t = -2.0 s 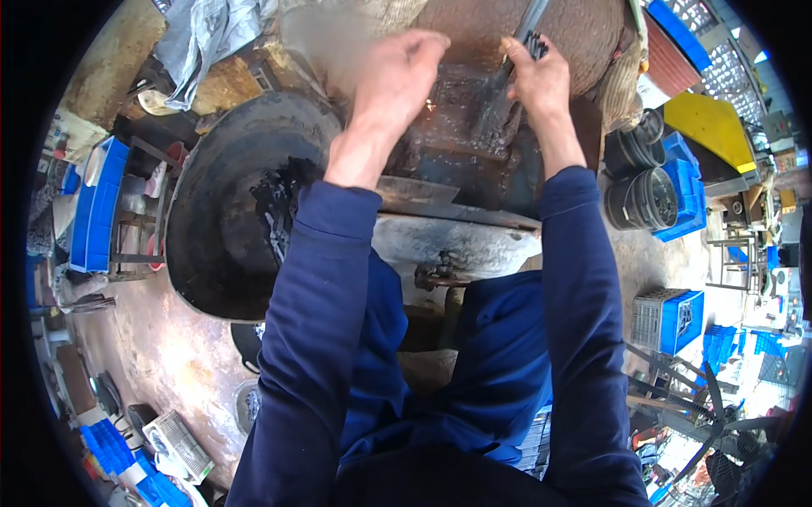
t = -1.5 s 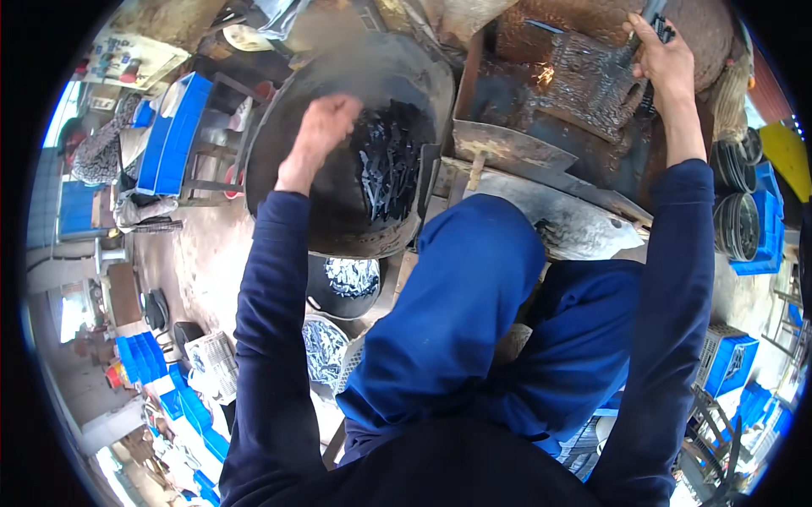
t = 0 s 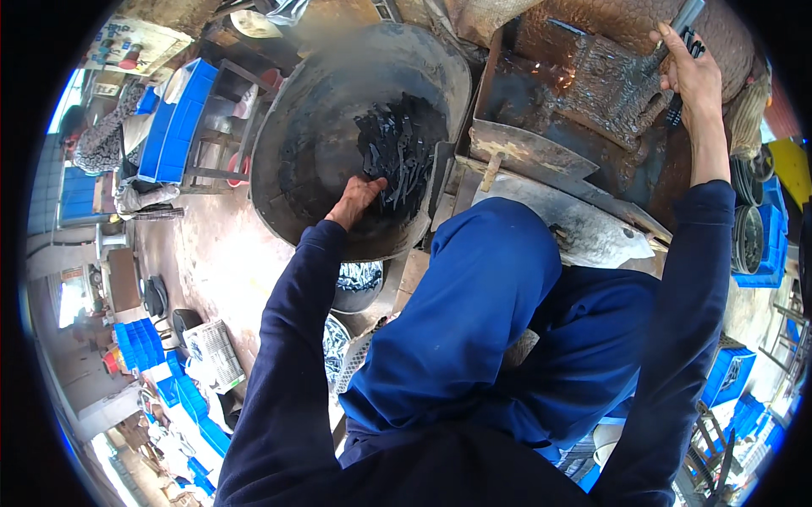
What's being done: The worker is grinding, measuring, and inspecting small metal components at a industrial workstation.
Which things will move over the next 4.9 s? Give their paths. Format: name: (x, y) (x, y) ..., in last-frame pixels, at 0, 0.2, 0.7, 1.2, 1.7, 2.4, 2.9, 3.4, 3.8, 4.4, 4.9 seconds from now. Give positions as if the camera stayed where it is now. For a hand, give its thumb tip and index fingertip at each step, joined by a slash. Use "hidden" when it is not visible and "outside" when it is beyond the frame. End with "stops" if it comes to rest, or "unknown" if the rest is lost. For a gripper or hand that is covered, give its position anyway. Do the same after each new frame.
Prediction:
handful of dark metal plier halves: (374, 172) (369, 175) (353, 152) (363, 134) (388, 142) (385, 139) (385, 142) (380, 141) (377, 143) (375, 163) (387, 184)
left hand: (385, 181)/(378, 188) (380, 182)/(376, 190) (353, 162)/(355, 168) (367, 154)/(365, 159) (386, 152)/(385, 161) (391, 156)/(398, 152) (391, 159)/(391, 164) (390, 156)/(392, 157) (383, 153)/(391, 155) (393, 175)/(398, 182) (398, 201)/(401, 188)

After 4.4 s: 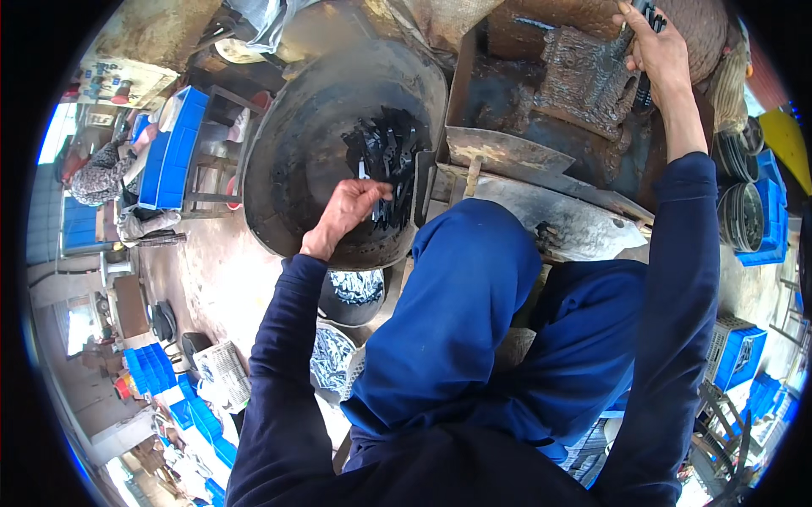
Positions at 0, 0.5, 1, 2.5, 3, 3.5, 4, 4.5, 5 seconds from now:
hinged grinding jig with steel lever handle: (619, 48) (610, 48) (613, 57) (622, 53) (609, 191) (582, 212) stops
stack of ground metal plier halves: (650, 58) (644, 56) (646, 57) (657, 56) (619, 192) (645, 193) (665, 137) (674, 147) (669, 172)
handful of dark metal plier halves: (364, 177) (378, 197) (397, 113) outside (561, 32) (548, 83) (606, 54) (558, 52) (562, 91)
single silvery metal plier half: hidden hidden hidden hidden hidden (567, 106) (610, 72) (628, 98) (659, 126)
left hand: (381, 188)/(388, 194) (389, 212)/(392, 199) (383, 129)/(383, 139) (572, 15)/(561, 26) (566, 48)/(556, 58) (543, 91)/(535, 83) (611, 77)/(607, 90) (545, 64)/(550, 76) (542, 98)/(543, 100)
right hand: (625, 6)/(627, 13) (625, 5)/(626, 13) (620, 6)/(624, 15) (628, 23)/(624, 26) (601, 201)/(598, 175) (620, 173)/(612, 163) (658, 89)/(648, 86) (680, 95)/(665, 100) (705, 120)/(684, 118)

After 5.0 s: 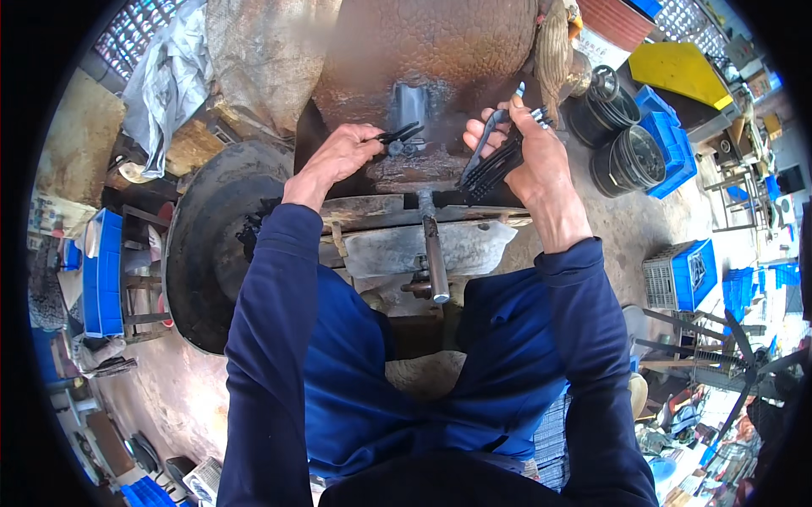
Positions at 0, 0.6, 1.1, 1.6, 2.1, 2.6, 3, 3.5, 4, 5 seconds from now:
hinged grinding jig with steel lever handle: (431, 234) (431, 234) (430, 233) (440, 116) (433, 75) (432, 71) (420, 76) (430, 76) (423, 77) (428, 72)
stack of ground metal plier halves: (500, 162) (514, 159) (443, 247) (477, 118) (461, 62) (457, 72) (446, 77) stops
handful of dark metal plier halves: (396, 134) (383, 113) (354, 112) (376, 61) (391, 56) (252, 120) (246, 253) (257, 239) (243, 272) (238, 274)
left hand: (379, 148)/(383, 149) (369, 125)/(366, 117) (351, 127)/(349, 129) (374, 76)/(377, 80) (390, 73)/(393, 83) (260, 134)/(268, 140) (256, 256)/(254, 264) (264, 245)/(251, 244) (246, 274)/(241, 272) (245, 287)/(244, 281)
right hand: (518, 98)/(499, 107) (478, 138)/(476, 137) (452, 261)/(425, 241) (431, 96)/(439, 88) (424, 36)/(430, 44) stops

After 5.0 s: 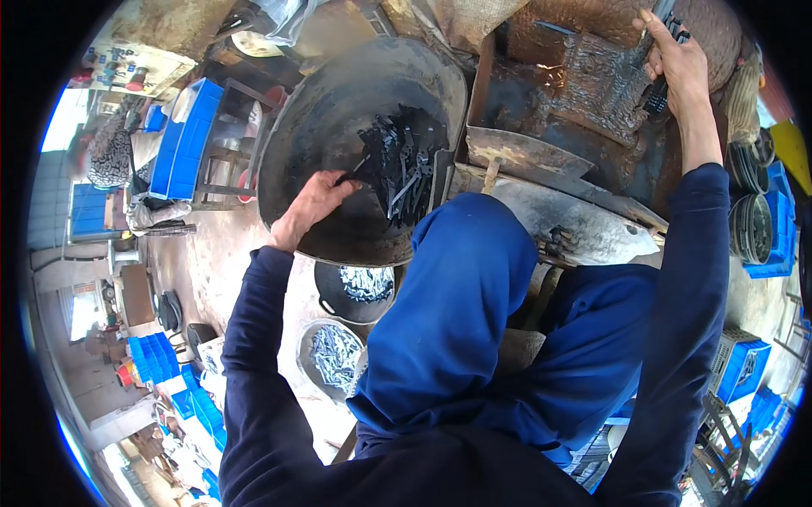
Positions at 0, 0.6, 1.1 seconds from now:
hinged grinding jig with steel lever handle: (641, 53) (634, 59) (655, 38)
stack of ground metal plier halves: (664, 74) (662, 70) (684, 52)
handful of dark metal plier halves: (351, 172) (462, 72) (688, 48)
left hand: (355, 189)/(355, 182) (479, 95)/(477, 96) (680, 64)/(675, 77)
right hand: (648, 14)/(645, 25) (642, 13)/(639, 21) (659, 29)/(646, 20)

